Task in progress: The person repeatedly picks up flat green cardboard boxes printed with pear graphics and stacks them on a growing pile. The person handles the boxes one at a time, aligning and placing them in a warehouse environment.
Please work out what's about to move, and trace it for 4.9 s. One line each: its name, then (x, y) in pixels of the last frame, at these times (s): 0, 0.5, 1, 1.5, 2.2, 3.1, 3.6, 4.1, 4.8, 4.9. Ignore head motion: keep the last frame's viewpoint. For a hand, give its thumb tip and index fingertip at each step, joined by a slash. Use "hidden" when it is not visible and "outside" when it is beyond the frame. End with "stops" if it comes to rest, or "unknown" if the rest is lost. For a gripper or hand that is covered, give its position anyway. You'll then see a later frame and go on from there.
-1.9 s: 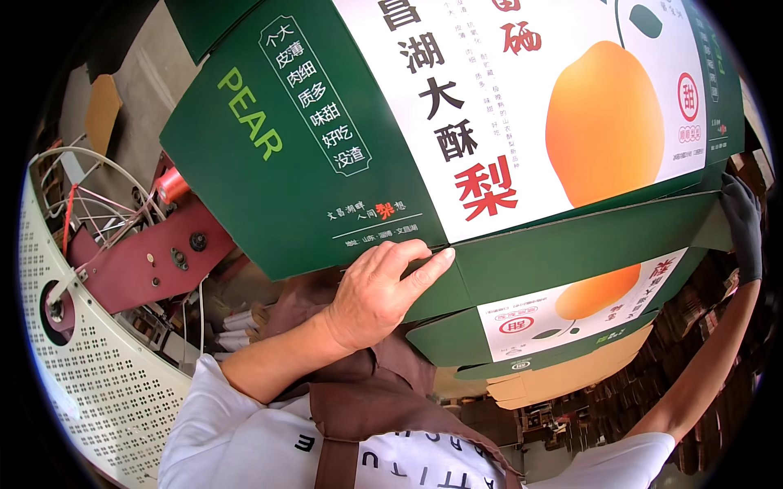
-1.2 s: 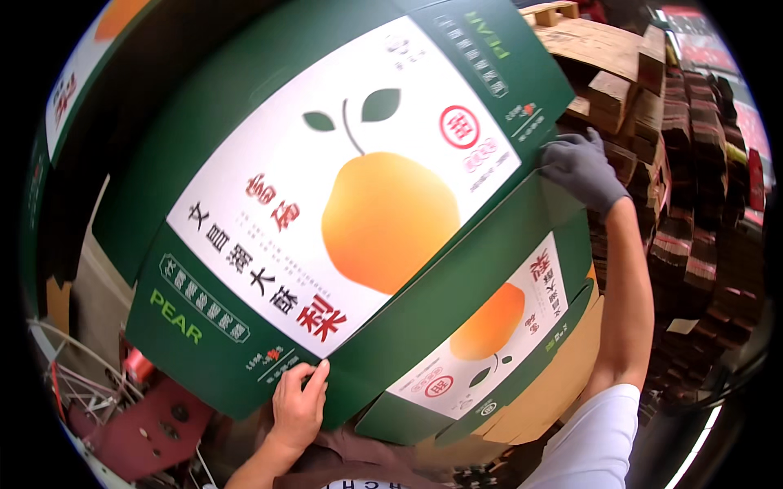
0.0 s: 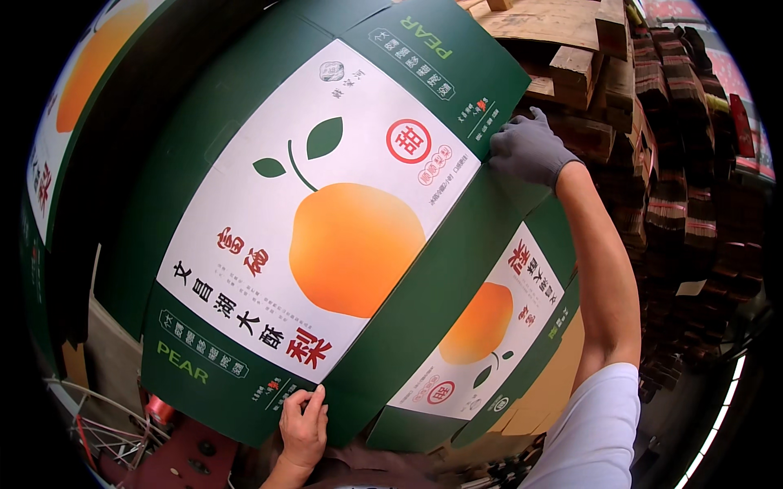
green pear carton blank with square flaps: (76, 79) (76, 79) (76, 79) (76, 79) (76, 79) hidden (261, 273) (322, 213) (318, 224) (318, 224)
green pear carton blank with rounded flaps: (544, 397) (544, 397) (544, 397) (544, 397) (544, 397) (544, 397) (544, 397) (544, 397) (570, 376) (569, 375)
left hand: (323, 409)/(321, 390) (323, 405)/(321, 385) (317, 406)/(315, 388) (330, 394)/(330, 372) (78, 291)/(59, 264) (99, 319)/(75, 286) (248, 455)/(243, 441) (270, 406)/(268, 386) (324, 380)/(322, 342) (324, 381)/(322, 342)
right hand: (498, 162)/(503, 159) (470, 169)/(477, 131) (421, 148)/(436, 107) (364, 240)/(393, 198) (306, 315)/(332, 275) (153, 220)/(176, 210) (344, 334)/(347, 318) (365, 289)/(379, 276) (517, 410)/(517, 412) (517, 409)/(516, 412)

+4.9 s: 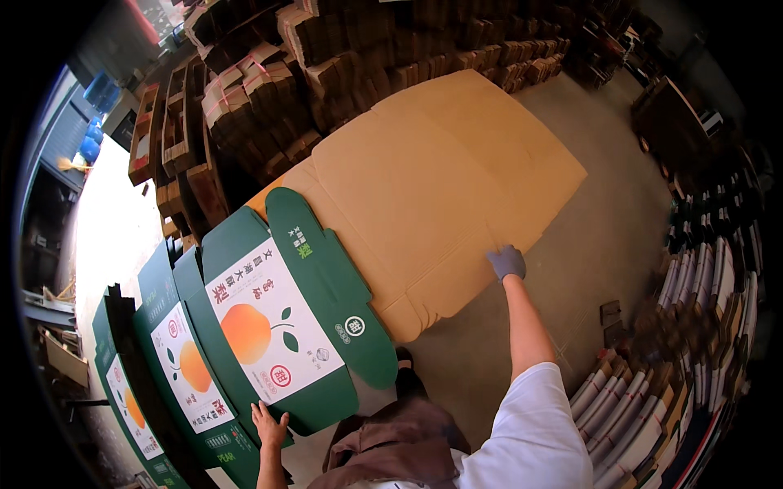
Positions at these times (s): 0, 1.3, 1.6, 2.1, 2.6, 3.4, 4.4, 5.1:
green pear carton blank with rounded flaps: (428, 192) (219, 347) (237, 341) (260, 341) (269, 316) (279, 301) (262, 327) (267, 325)
left hand: (287, 418)/(259, 402) (241, 403)/(247, 405) (273, 421)/(276, 424) (263, 433)/(265, 433) (261, 428)/(244, 420) (261, 428)/(247, 418) (270, 429)/(257, 420) (271, 429)/(259, 421)
right hand: (491, 256)/(505, 252) (294, 414)/(291, 402) (228, 330)/(230, 321) (185, 276)/(184, 274) (177, 258)/(178, 255) (179, 252)/(180, 248) (184, 277)/(185, 272) (191, 281)/(191, 276)

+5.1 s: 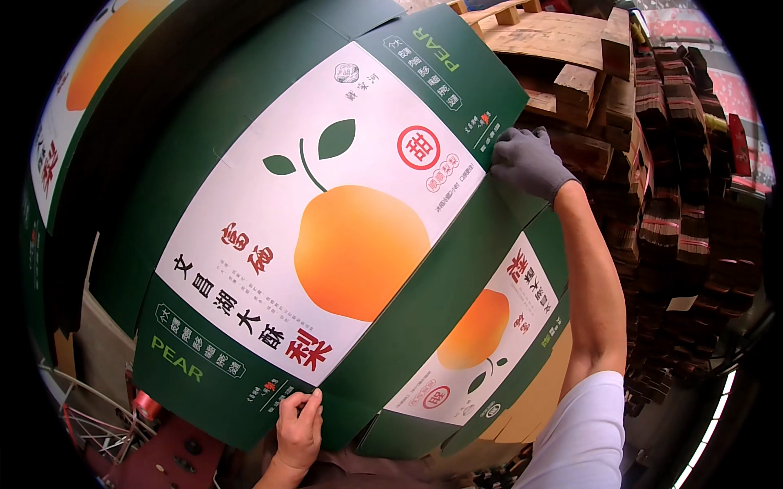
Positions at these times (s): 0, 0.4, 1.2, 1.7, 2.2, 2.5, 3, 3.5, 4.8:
green pear carton blank with square flaps: (86, 61) (86, 61) (86, 61) (86, 61) (90, 62) (121, 142) (323, 261) (325, 204) (309, 240)
green pear carton blank with rounded flaps: (538, 401) (538, 401) (538, 401) (538, 401) (538, 401) (538, 401) (538, 401) (538, 401) (652, 461)
left hand: (319, 409)/(318, 392) (317, 403)/(318, 387) (323, 394)/(322, 379) (165, 345)/(142, 321) (66, 292)/(53, 263) (155, 421)/(137, 400) (270, 433)/(269, 419) (261, 400)/(259, 374) (345, 391)/(321, 351)
right hand: (497, 169)/(498, 164) (364, 267)/(379, 214) (392, 211)/(421, 176) (299, 323)/(319, 280) (300, 324)/(320, 279) (216, 199)/(231, 187) (387, 312)/(385, 297) (448, 368)/(450, 354) outside

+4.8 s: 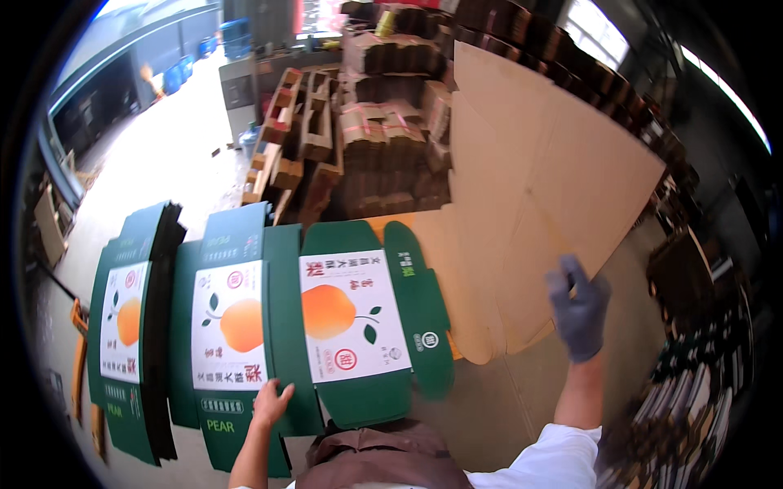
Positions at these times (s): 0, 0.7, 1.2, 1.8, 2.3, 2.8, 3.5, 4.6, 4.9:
green pear carton blank with rounded flaps: (532, 202) (310, 326) (352, 329) (397, 295) (389, 301) (370, 306) (373, 300) (373, 314) (370, 322)
left hand: (292, 389)/(276, 381) (301, 403)/(305, 406) (323, 410)/(325, 416) (357, 400)/(356, 402) (344, 407)/(341, 411) (295, 407)/(284, 398) (294, 409)/(282, 393) (299, 415)/(287, 397) (301, 417)/(291, 402)
right hand: (554, 275)/(555, 269) (322, 326)/(323, 321) (286, 253)/(281, 254) (302, 224)/(301, 222) (301, 219)/(300, 219) (285, 208)/(283, 207) (276, 219)/(275, 217) (274, 237)/(273, 237) (279, 244)/(280, 244)

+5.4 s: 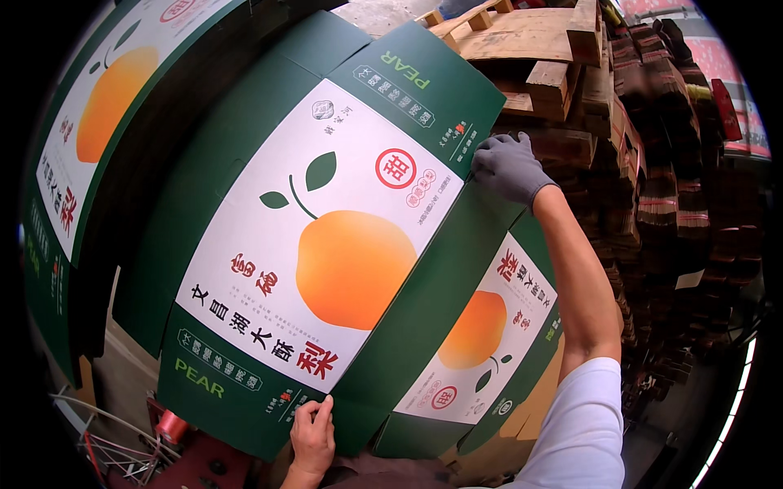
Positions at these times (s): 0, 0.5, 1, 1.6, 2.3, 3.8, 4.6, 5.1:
green pear carton blank with square flaps: (100, 100) (100, 100) (100, 100) (100, 100) (100, 100) (318, 241) stops
green pear carton blank with rounded flaps: (536, 410) (536, 410) (536, 410) (536, 410) (536, 410) (536, 410) (570, 375) (572, 375)
left hand: (329, 418)/(330, 399) (328, 419)/(330, 400) (325, 414)/(327, 395) (328, 408)/(328, 390) (97, 319)/(70, 284) (286, 426)/(285, 405) (407, 403)/(427, 376) (409, 398)/(429, 369)
right hand: (481, 171)/(482, 173) (480, 172)/(480, 174) (369, 270)/(370, 223) (398, 192)/(425, 161) (314, 338)/(338, 302) (356, 279)/(364, 271) (532, 423)/(530, 424) (539, 419)/(533, 418)

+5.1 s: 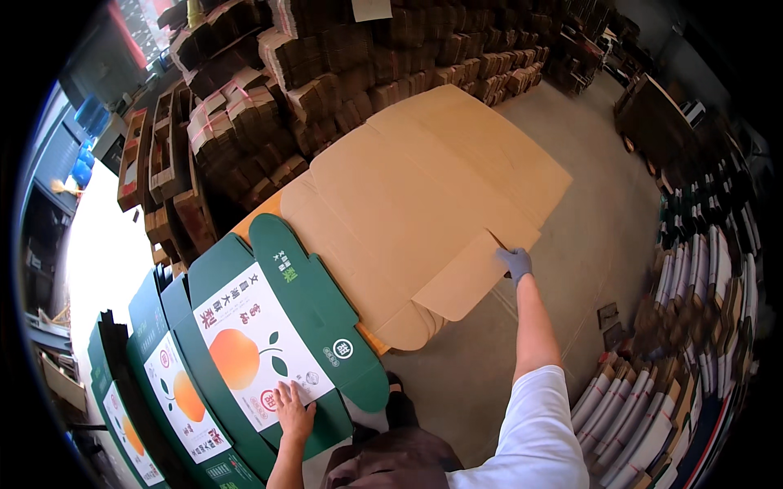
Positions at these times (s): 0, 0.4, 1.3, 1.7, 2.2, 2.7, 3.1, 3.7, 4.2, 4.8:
green pear carton blank with rounded flaps: (416, 208) (410, 156) (271, 340) (273, 360) (272, 349) (271, 313) (272, 313) (273, 310) (271, 312) (249, 351)
left hand: (314, 407)/(290, 383) (318, 394)/(298, 373) (258, 437)/(261, 439) (272, 466)/(275, 468) (264, 461)/(257, 459) (261, 455)/(243, 445) (262, 458)/(243, 445) (262, 457)/(243, 445) (262, 458)/(244, 445) (268, 459)/(255, 448)
right hand: (494, 253)/(501, 255) (487, 215)/(489, 194) (290, 448)/(292, 433) (182, 302)/(178, 293) (171, 301)/(168, 297) (159, 282)/(158, 277) (159, 284)/(158, 279) (159, 280)/(158, 276) (161, 288)/(161, 281) (170, 308)/(168, 301)

